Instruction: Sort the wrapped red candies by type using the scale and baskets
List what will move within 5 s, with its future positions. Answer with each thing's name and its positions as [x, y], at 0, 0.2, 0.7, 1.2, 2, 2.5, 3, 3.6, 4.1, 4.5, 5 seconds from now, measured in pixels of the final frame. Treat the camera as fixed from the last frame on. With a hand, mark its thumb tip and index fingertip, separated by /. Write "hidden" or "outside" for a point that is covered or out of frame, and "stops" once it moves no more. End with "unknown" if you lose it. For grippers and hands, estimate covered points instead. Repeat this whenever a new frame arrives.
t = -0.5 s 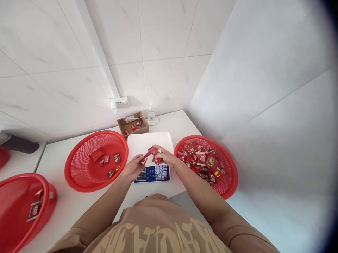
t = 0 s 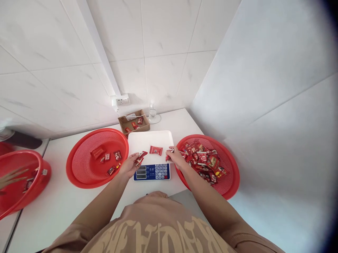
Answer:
dark red candy with white label: [142, 157] [142, 151] [139, 149] stops
red and white candy packet: [169, 155] [169, 158] [163, 166] [147, 149] stops
small orange and white candy: hidden hidden [139, 178] [145, 180] [142, 156] stops
left hand: [139, 154]/[138, 153] [141, 154]/[139, 149] [141, 178]/[139, 172] [148, 181]/[144, 174] [131, 168]/[130, 162] [145, 185]/[147, 183] [147, 188]/[149, 186] [147, 188]/[149, 185] [147, 187]/[151, 185] [145, 185]/[148, 183] [144, 185]/[147, 183]
right hand: [166, 153]/[168, 146] [166, 157]/[166, 149] [160, 163]/[160, 158] [157, 162]/[156, 157] [193, 172]/[192, 166] [192, 174]/[191, 168] [192, 177]/[192, 169] [189, 174]/[187, 172] [186, 174]/[185, 170] [189, 163]/[189, 160] [183, 162]/[181, 163]

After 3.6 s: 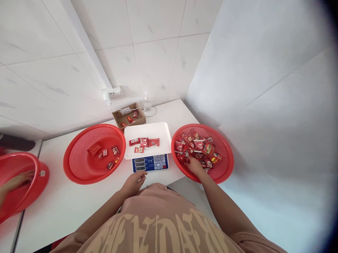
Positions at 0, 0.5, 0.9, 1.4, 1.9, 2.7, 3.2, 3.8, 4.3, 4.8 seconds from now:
red and white candy packet: hidden hidden hidden hidden [184, 143] [151, 148] stops
dark red candy packet: hidden hidden hidden hidden hidden [173, 145] [190, 149] hidden hidden hidden
right hand: [186, 163]/[185, 161] [183, 163]/[182, 160] [186, 152]/[186, 149] [180, 152]/[178, 153] [183, 149]/[181, 150] [173, 150]/[171, 150] [187, 154]/[187, 155] [192, 153]/[192, 149] [196, 165]/[195, 159] [203, 164]/[202, 159]

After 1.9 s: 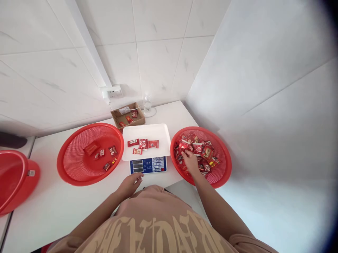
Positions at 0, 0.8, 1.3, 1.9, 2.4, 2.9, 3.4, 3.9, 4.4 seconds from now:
red and white candy packet: [184, 145] [150, 149] stops
dark red candy packet: hidden [173, 148] [189, 152] hidden hidden hidden hidden hidden hidden
right hand: [182, 152]/[181, 153] [173, 153]/[170, 153] [187, 157]/[186, 158] [192, 156]/[191, 151] [194, 168]/[193, 161] [201, 168]/[200, 162] [202, 163]/[200, 162] [199, 169]/[199, 171] [168, 154]/[168, 154]

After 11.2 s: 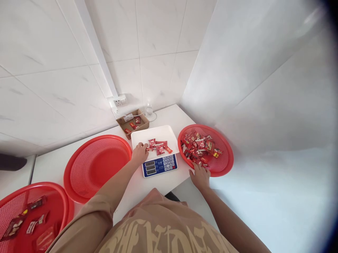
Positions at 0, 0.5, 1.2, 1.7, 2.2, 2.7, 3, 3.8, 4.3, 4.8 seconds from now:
dark red candy with white label: [138, 145] [133, 145] [127, 151] [127, 157] [119, 159] [116, 171] [117, 173] [112, 180] stops
small orange and white candy: [147, 149] [137, 143] [140, 149] stops
red and white candy packet: [160, 150] [160, 150] [160, 150] [160, 150] [160, 150] [160, 150] [160, 150] [118, 160] [86, 166] [86, 166]
left hand: [146, 152]/[149, 147] [134, 146]/[138, 145] [131, 151]/[130, 144] [128, 152]/[127, 146] [123, 157]/[123, 156] [120, 167]/[120, 165] [120, 171]/[121, 169] [127, 179]/[126, 171] [124, 182]/[125, 172] [124, 183]/[126, 173]
right hand: [192, 169]/[193, 163] [192, 169]/[193, 163] [192, 169]/[193, 164] [192, 169]/[193, 164] [192, 169]/[193, 164] [191, 169]/[193, 161] [172, 155]/[171, 149] [149, 149]/[148, 141] [167, 148]/[164, 144] [138, 148]/[140, 137]

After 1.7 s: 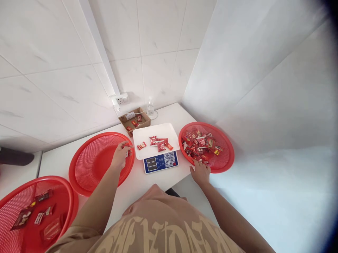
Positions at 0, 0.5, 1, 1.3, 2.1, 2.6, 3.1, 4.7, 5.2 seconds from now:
dark red candy with white label: [128, 151] [121, 154] [118, 165] [119, 167] [114, 173] stops
red and white candy packet: [161, 147] [161, 147] [161, 147] [161, 147] [120, 156] [90, 162] stops
left hand: [130, 147]/[129, 142] [125, 152]/[125, 152] [122, 162]/[122, 161] [122, 167]/[123, 164] [128, 175]/[128, 167] [126, 176]/[127, 168] [125, 178]/[127, 169] [126, 175]/[127, 168] [129, 175]/[127, 166]
right hand: [193, 166]/[193, 161] [193, 166]/[193, 161] [191, 165]/[193, 158] [172, 151]/[172, 146] [150, 145]/[149, 138] [168, 145]/[165, 141] [140, 144]/[142, 134] unknown

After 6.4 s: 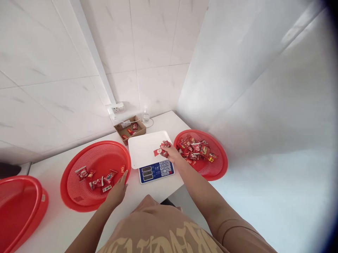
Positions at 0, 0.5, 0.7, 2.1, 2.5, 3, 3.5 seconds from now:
flat red packet with round logo: [158, 152] [141, 156] stops
handful of red and white candies: [165, 148] [156, 151] [157, 151] [153, 152] stops
right hand: [160, 146]/[163, 142] [155, 149]/[156, 148] [157, 151]/[157, 147] [184, 162]/[185, 158] [183, 160]/[184, 160] [183, 158]/[184, 158] [192, 155]/[193, 156]

